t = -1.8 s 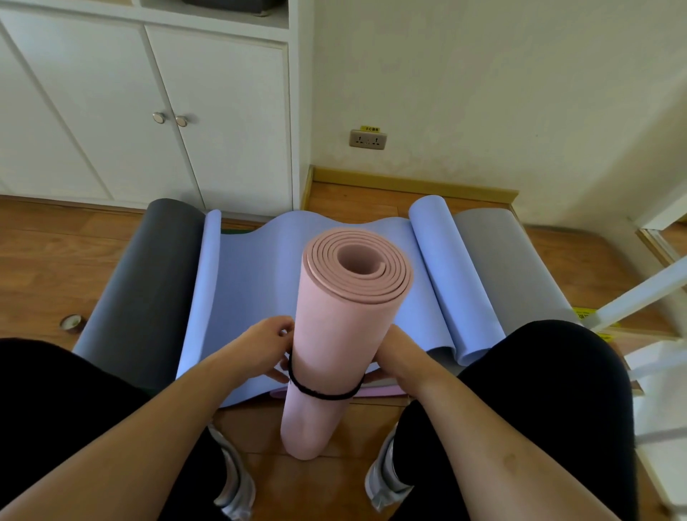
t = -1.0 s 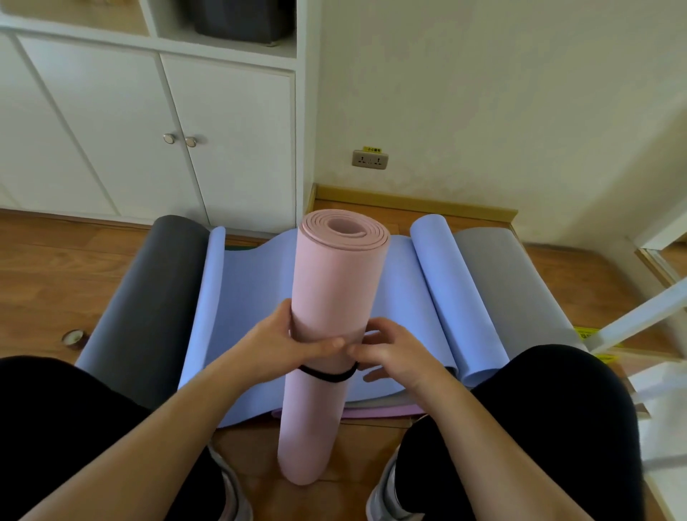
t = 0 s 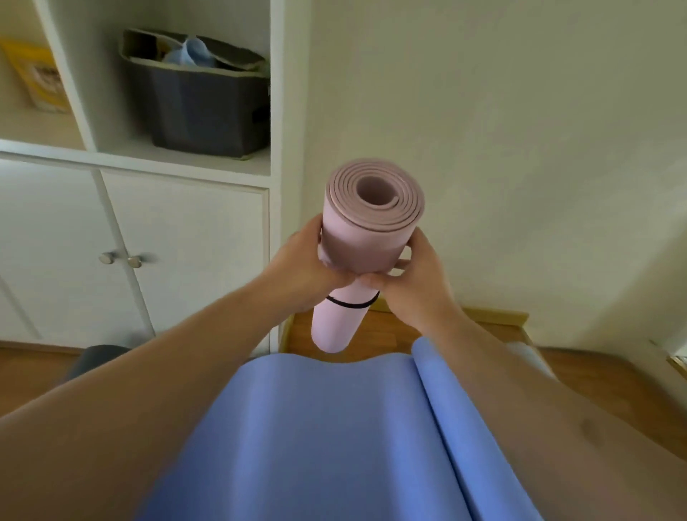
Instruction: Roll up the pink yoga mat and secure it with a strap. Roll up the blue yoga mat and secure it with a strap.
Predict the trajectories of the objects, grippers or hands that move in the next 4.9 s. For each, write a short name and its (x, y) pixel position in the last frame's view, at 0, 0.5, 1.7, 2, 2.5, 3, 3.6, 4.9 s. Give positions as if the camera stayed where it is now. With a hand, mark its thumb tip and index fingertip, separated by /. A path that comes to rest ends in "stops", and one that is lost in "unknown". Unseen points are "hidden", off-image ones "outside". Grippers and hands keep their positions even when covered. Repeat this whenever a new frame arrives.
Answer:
rolled pink yoga mat with black strap: (357, 263) (325, 251) (323, 234) stops
blue yoga mat: (343, 440) (343, 440) (343, 440) (343, 440) (343, 440) (374, 490) (364, 474) (369, 435)
left hand: (360, 274)/(344, 218) (319, 254)/(311, 224) (313, 261)/(314, 237) (295, 297)/(303, 283) outside outside (261, 510)/outside (385, 490)/(395, 475)
right hand: (357, 274)/(387, 229) (325, 256)/(338, 228) (329, 253)/(339, 224) (342, 296)/(335, 269) outside outside outside (515, 441)/(501, 416)

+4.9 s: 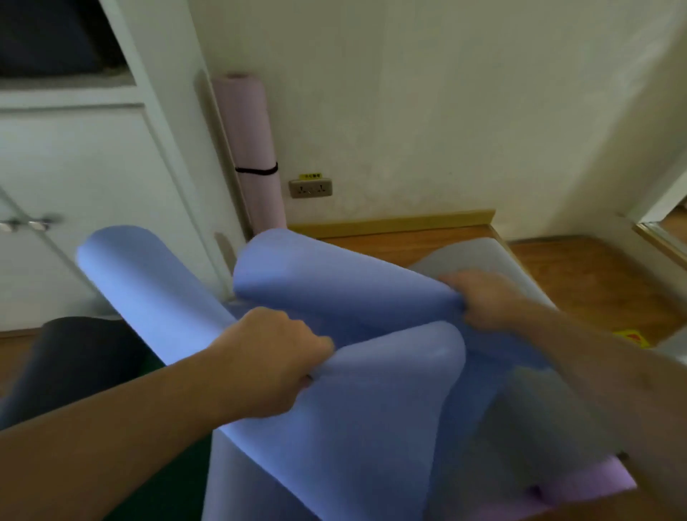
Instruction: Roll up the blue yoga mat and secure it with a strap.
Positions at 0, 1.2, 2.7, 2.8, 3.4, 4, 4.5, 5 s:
blue yoga mat: (349, 349) (56, 444) (55, 496) (56, 498) outside (60, 496) (38, 520) outside
left hand: (299, 381)/(298, 365) outside/(107, 483) outside outside outside outside outside outside
right hand: (446, 317)/(435, 298) (243, 463)/(213, 436) (157, 499)/(204, 430) (160, 500)/(206, 435) (167, 512)/(200, 466) (173, 454)/(206, 419) (159, 517)/(207, 468) (165, 507)/(184, 489)

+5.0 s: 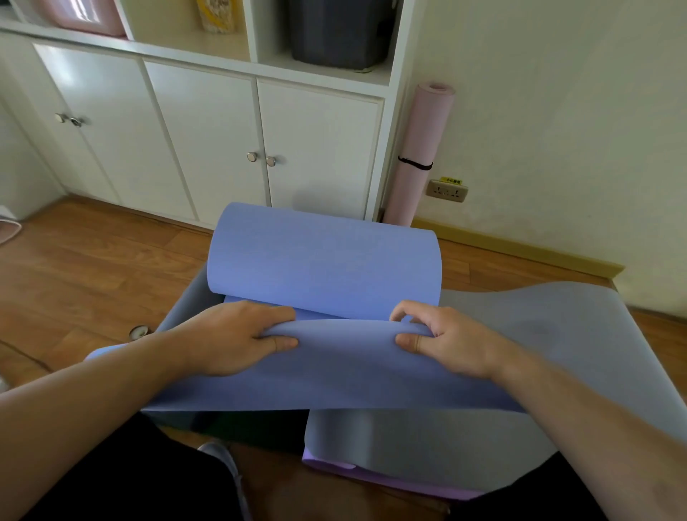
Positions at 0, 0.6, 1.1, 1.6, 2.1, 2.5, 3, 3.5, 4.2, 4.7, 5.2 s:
blue yoga mat: (327, 320) (331, 320) (332, 321) (335, 316) (337, 315) (337, 311) (339, 309) (337, 312) (336, 309) (338, 303) (337, 300)
left hand: (293, 340)/(277, 344) (291, 334)/(283, 332) (305, 366)/(290, 344) (304, 334)/(292, 331) (316, 357)/(305, 333) (313, 338)/(302, 329) (322, 353)/(310, 325) (322, 360)/(311, 337) (330, 363)/(310, 348) (325, 345)/(320, 335) (318, 339)/(314, 330)
right hand: (397, 337)/(400, 336) (392, 330)/(402, 329) (388, 362)/(407, 342) (391, 333)/(396, 328) (386, 360)/(408, 340) (387, 344)/(390, 327) (376, 359)/(394, 333) (373, 361)/(385, 336) (374, 355)/(384, 337) (387, 348)/(381, 327) (379, 352)/(376, 323)

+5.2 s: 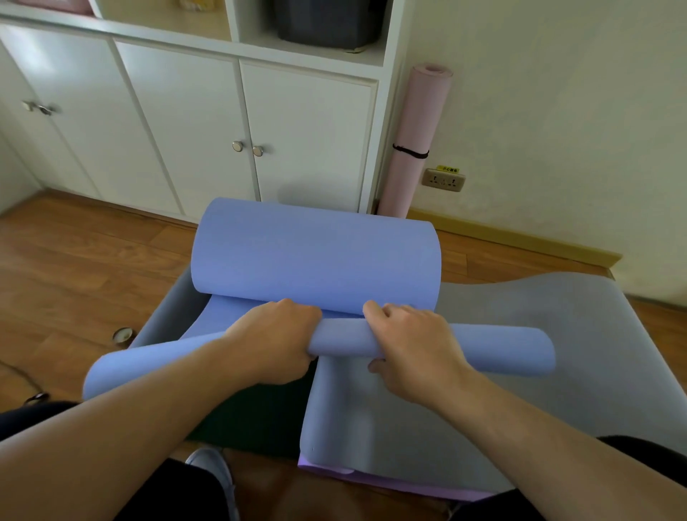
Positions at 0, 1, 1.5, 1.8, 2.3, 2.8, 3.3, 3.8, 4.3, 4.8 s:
blue yoga mat: (331, 303) (331, 306) (334, 309) (338, 309) (342, 309) (344, 310) (345, 313) (346, 316) (347, 320) (348, 321)
left hand: (310, 346)/(306, 336) (305, 348)/(307, 335) (308, 355)/(308, 339) (318, 349)/(319, 325) (313, 356)/(319, 334) (316, 351)/(320, 331) (320, 355)/(324, 332) (321, 359)/(324, 334) stops
right hand: (377, 358)/(374, 327) (373, 359)/(371, 328) (375, 369)/(370, 334) (388, 359)/(383, 338) (382, 364)/(379, 341) (384, 363)/(381, 338) (379, 367)/(377, 338) (379, 369)/(377, 338) (377, 365)/(375, 334) (379, 369)/(375, 331)

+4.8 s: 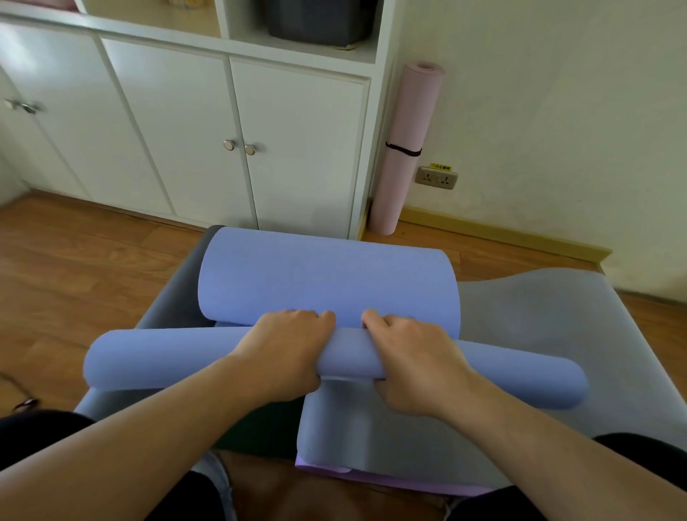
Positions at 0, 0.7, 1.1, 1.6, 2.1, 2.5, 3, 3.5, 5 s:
left hand: (320, 361)/(320, 334) (318, 372)/(318, 338) (317, 373)/(315, 337) (317, 376)/(315, 341) (321, 378)/(320, 337) (320, 374)/(317, 334) (316, 383)/(317, 340) (321, 386)/(319, 338) (329, 383)/(325, 336)

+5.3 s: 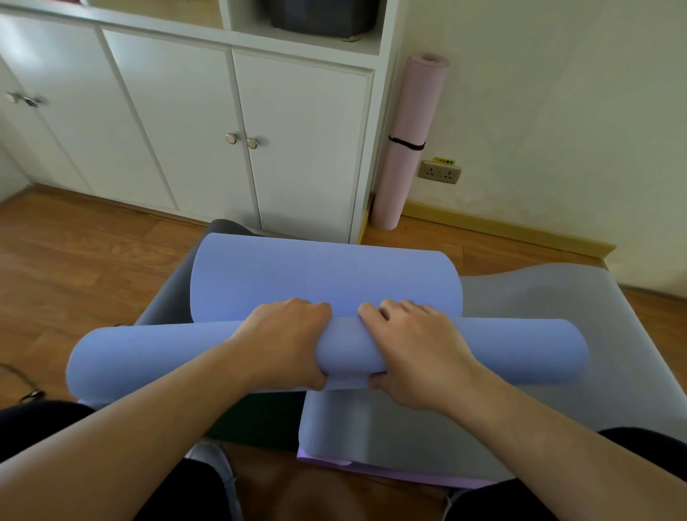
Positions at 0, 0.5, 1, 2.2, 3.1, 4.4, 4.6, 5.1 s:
blue yoga mat: (343, 322) (344, 327) (344, 328) (340, 324) (344, 327) (346, 334) stops
left hand: (326, 372)/(321, 329) (328, 382)/(324, 334) (326, 383)/(323, 333) (327, 369)/(320, 321) (336, 364)/(328, 317) stops
right hand: (374, 378)/(370, 326) (374, 377)/(370, 332) (374, 375)/(371, 331) (368, 371)/(362, 317) (369, 370)/(367, 315) (362, 363)/(371, 325) (366, 372)/(363, 313) (367, 378)/(363, 316)

